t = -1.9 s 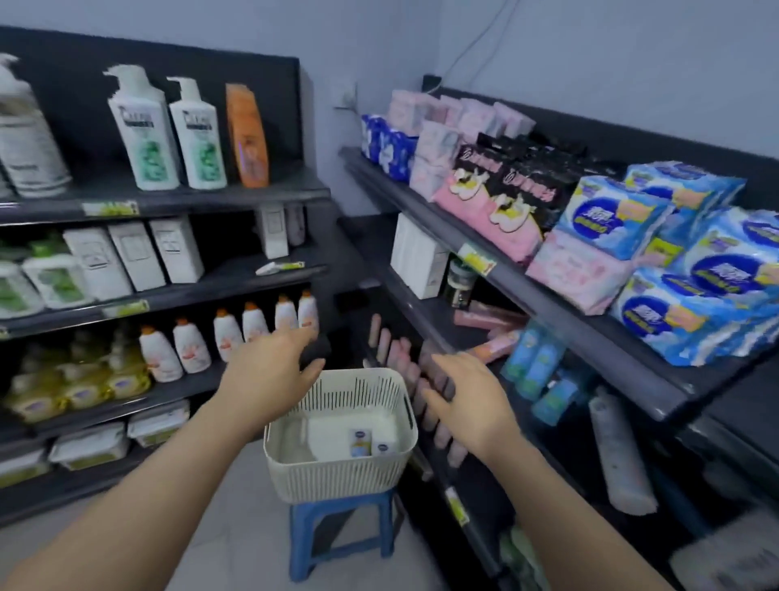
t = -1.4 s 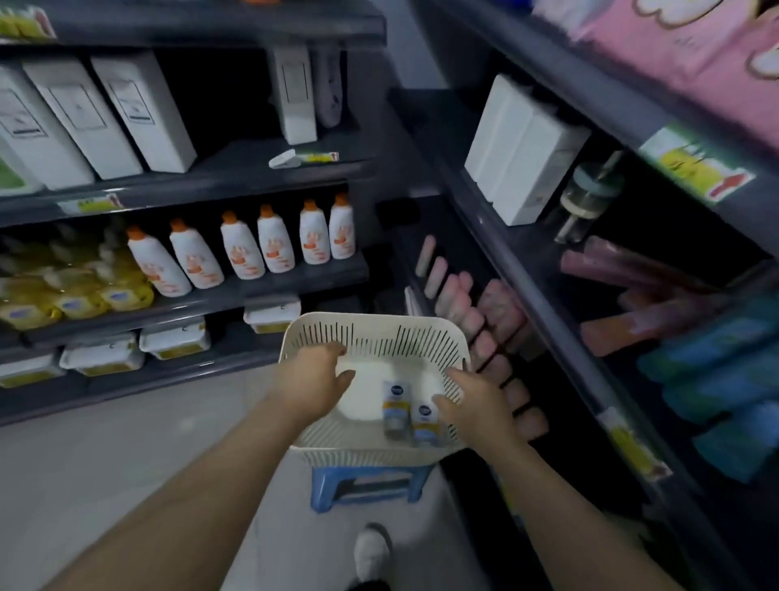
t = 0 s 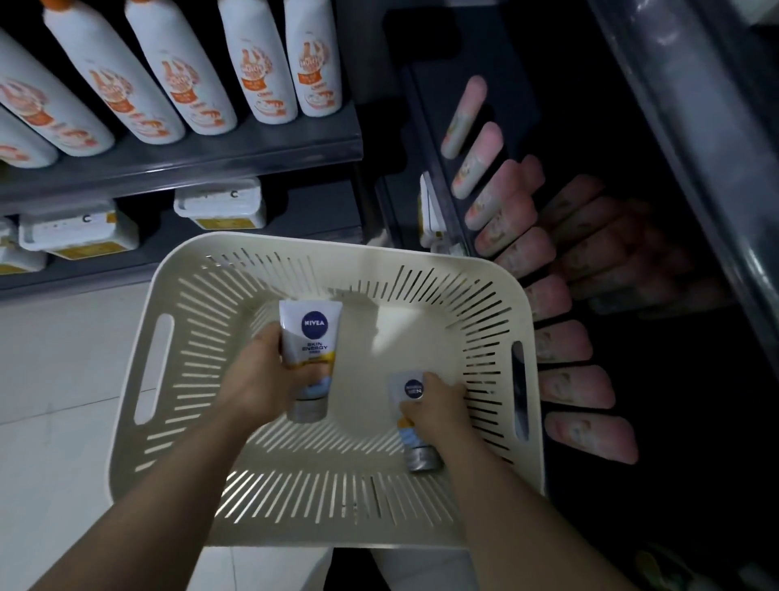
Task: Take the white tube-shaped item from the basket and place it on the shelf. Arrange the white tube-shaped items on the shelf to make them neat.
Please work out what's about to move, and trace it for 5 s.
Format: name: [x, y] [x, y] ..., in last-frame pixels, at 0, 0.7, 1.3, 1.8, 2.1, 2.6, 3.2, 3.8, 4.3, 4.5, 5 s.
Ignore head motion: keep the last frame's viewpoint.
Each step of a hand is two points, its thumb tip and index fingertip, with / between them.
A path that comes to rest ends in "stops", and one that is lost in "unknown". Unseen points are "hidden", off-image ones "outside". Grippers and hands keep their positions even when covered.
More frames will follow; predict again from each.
Nivea Men tube with yellow band: [309, 357] [264, 340] hidden hidden hidden hidden hidden hidden hidden hidden hidden
Nivea Men tube with yellow band: [415, 418] [398, 392] hidden hidden hidden hidden hidden hidden hidden hidden hidden
left hand: [327, 372]/[307, 344] [277, 332]/[273, 293] unknown
right hand: [401, 407]/[417, 389] [392, 373]/[414, 377] unknown

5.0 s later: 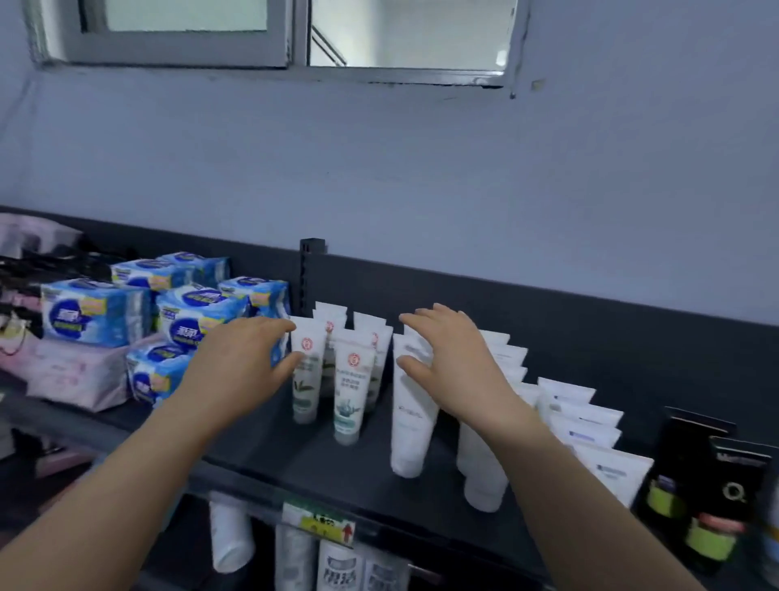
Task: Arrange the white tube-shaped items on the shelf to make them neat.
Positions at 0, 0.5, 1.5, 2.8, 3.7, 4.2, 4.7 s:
white tube with red logo and tea leaf: [307, 370] [309, 375] [270, 398] stops
white tube with red logo and tea leaf: hidden hidden [275, 338] [293, 349] [282, 363] stops
white tube with red logo and seaweed: [351, 392] [350, 394] [326, 420] stops
white tube with red logo and seaweed: hidden hidden [319, 345] [343, 358] [340, 367] stops
white tube with red logo and seaweed: hidden hidden [327, 322] [327, 322] [327, 322] [327, 322] [351, 333]
left hand: [301, 356]/[291, 330] [296, 334]/[304, 321] [266, 348]/[270, 348] [291, 318]/[298, 318] [277, 330]/[283, 333] [314, 304]/[322, 298] [313, 311]/[319, 307]
right hand: [400, 350]/[399, 309] [358, 351]/[358, 360] [318, 367]/[319, 369] [358, 334]/[351, 333] [346, 350]/[342, 348] [368, 311]/[367, 302] [374, 324]/[371, 313]

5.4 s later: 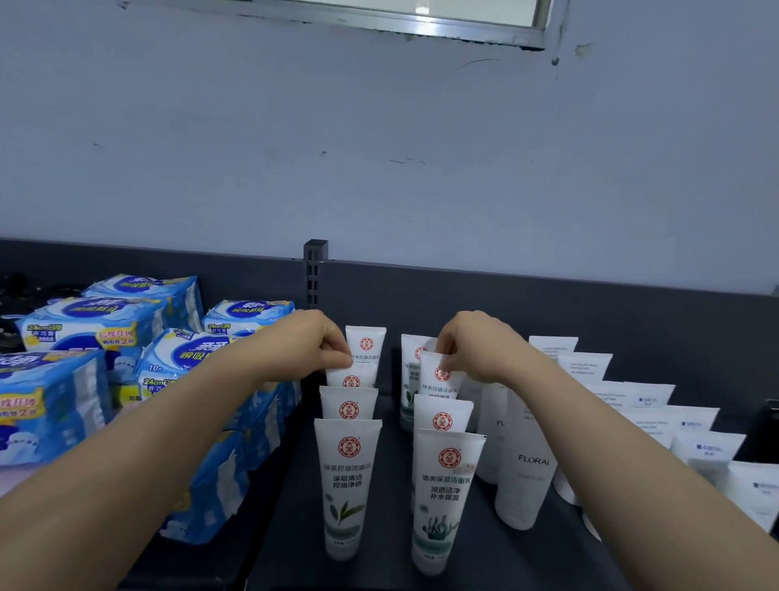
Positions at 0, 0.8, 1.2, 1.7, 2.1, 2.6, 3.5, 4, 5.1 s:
white tube with red logo and tea leaf: [365, 349] [365, 349] [367, 346] [351, 354] stops
white Floral cleanser tube: [527, 467] [527, 467] [527, 467] [527, 467] [527, 467] [527, 467] [526, 458] [539, 496] [543, 511]
white Floral cleanser tube: hidden hidden hidden hidden hidden hidden hidden [573, 404] [520, 398]
white Floral cleanser tube: hidden hidden hidden hidden hidden hidden [639, 478] [653, 500] [643, 504]
left hand: [353, 356]/[352, 360] [356, 320]/[360, 308] [353, 337]/[355, 335] [339, 347]/[341, 351] [341, 334]/[339, 337] [364, 319]/[363, 315] [542, 395]/[534, 390] [567, 429]/[557, 415] [512, 371]/[516, 374]
right hand: [442, 368]/[436, 358] [440, 330]/[430, 331] [441, 330]/[424, 327] [437, 338]/[422, 341] [434, 344]/[422, 344] [433, 360]/[423, 358] [665, 424]/[635, 406] [672, 448]/[667, 440] [626, 388]/[610, 387]

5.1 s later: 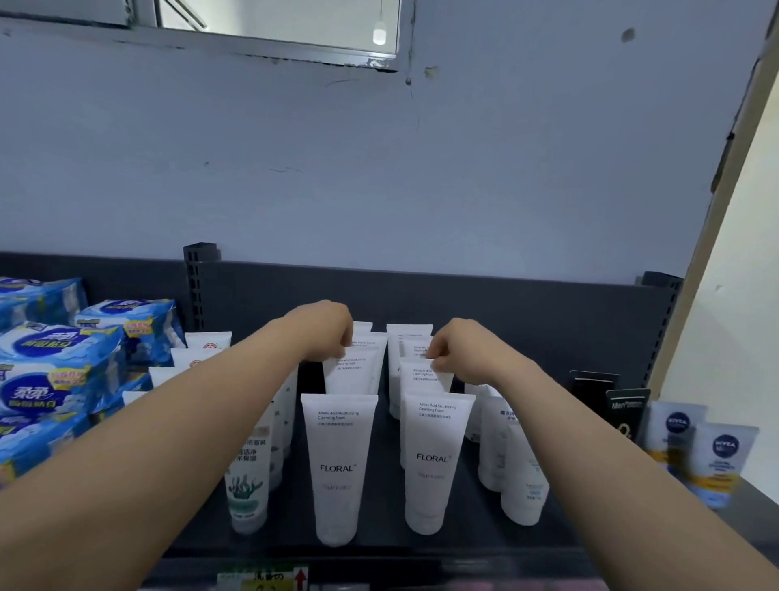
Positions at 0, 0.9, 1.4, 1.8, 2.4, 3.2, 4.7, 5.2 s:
white Floral cleanser tube: [371, 342] [371, 342] [362, 351] [354, 350] [346, 358] stops
white Floral cleanser tube: [362, 327] [362, 327] [362, 327] [362, 327] [362, 327] [348, 337] stops
white Floral cleanser tube: [415, 347] [415, 347] [422, 355] [425, 357] stops
black tube with green band: [624, 418] [624, 418] [624, 418] [624, 418] [624, 418] [624, 418] [616, 444] [625, 463]
left hand: [341, 351]/[340, 353] [343, 361]/[338, 372] [352, 333]/[357, 325] [347, 332]/[346, 333] [344, 339]/[336, 348] [340, 328]/[340, 327] [541, 434]/[523, 428] [542, 443]/[534, 427]
right hand: [438, 363]/[428, 363] [438, 361]/[431, 370] [446, 342]/[433, 340] [438, 347]/[436, 345] [433, 342]/[433, 350] [429, 337]/[425, 337] [651, 407]/[616, 380] [636, 416]/[628, 412]

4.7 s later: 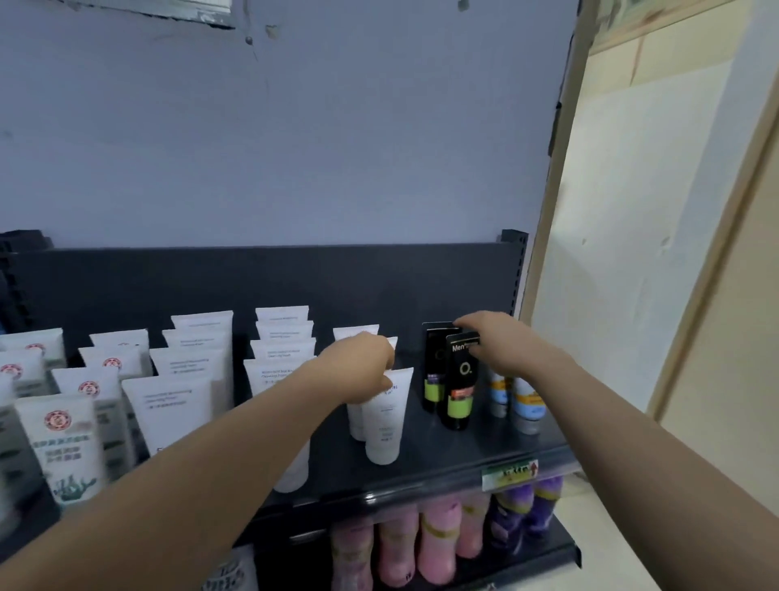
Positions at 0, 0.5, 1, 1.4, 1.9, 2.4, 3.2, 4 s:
white tube with blue square logo: [386, 416] [381, 423] [372, 428] stops
white tube with blue square logo: [378, 351] [378, 351] [378, 351] [378, 351] [378, 351] [369, 354] [359, 356] hidden
white tube with blue square logo: [355, 333] [355, 333] [355, 333] [355, 333] [355, 333] [355, 333] [359, 337] [381, 334]
black tube with green band: [460, 380] [465, 395] stops
black tube with green band: [435, 369] [435, 369] [435, 369] [440, 358] [447, 362] [463, 352] stops
left hand: [386, 382]/[375, 380] [387, 389]/[383, 377] [387, 349]/[382, 353] [364, 359]/[367, 354] [373, 356]/[372, 357] [363, 341]/[366, 342] [352, 326]/[355, 335] [463, 359]/[455, 354]
right hand: [478, 344]/[456, 326] [466, 354]/[461, 351] [456, 328]/[450, 335] [454, 322]/[440, 321] [452, 330]/[443, 333] [455, 313]/[443, 314] [473, 309]/[460, 307] [535, 367]/[531, 367]

